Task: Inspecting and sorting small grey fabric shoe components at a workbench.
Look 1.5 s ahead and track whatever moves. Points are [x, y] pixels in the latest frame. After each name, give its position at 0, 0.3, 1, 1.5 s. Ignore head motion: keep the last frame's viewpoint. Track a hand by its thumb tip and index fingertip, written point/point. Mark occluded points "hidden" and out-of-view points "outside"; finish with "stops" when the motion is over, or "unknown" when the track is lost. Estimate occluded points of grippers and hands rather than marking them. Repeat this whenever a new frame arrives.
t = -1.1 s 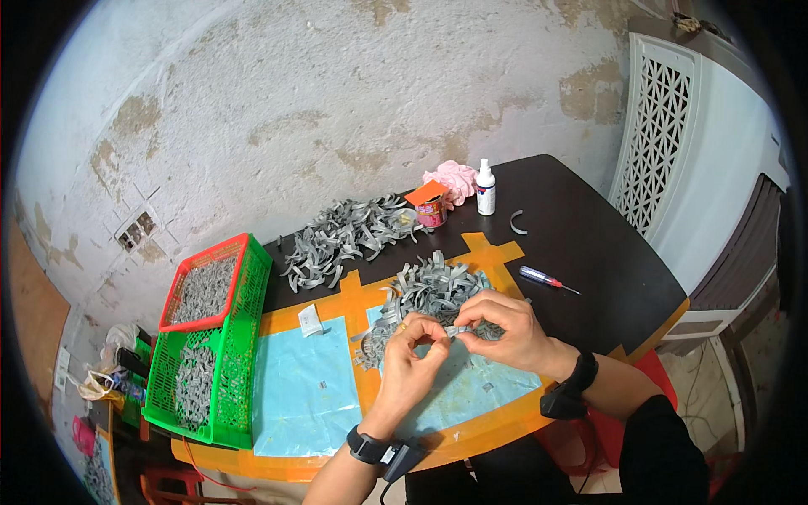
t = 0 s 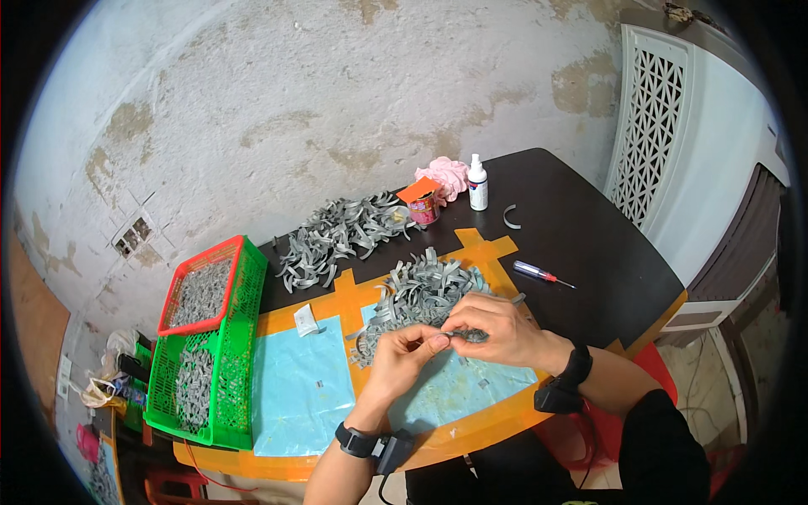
left hand: [443, 334]/[447, 338] [436, 332]/[437, 337] [189, 370]/[187, 365] [420, 347]/[421, 333]
right hand: [457, 339]/[456, 328] [456, 336]/[456, 323] [488, 313]/[481, 309] [469, 301]/[469, 298]

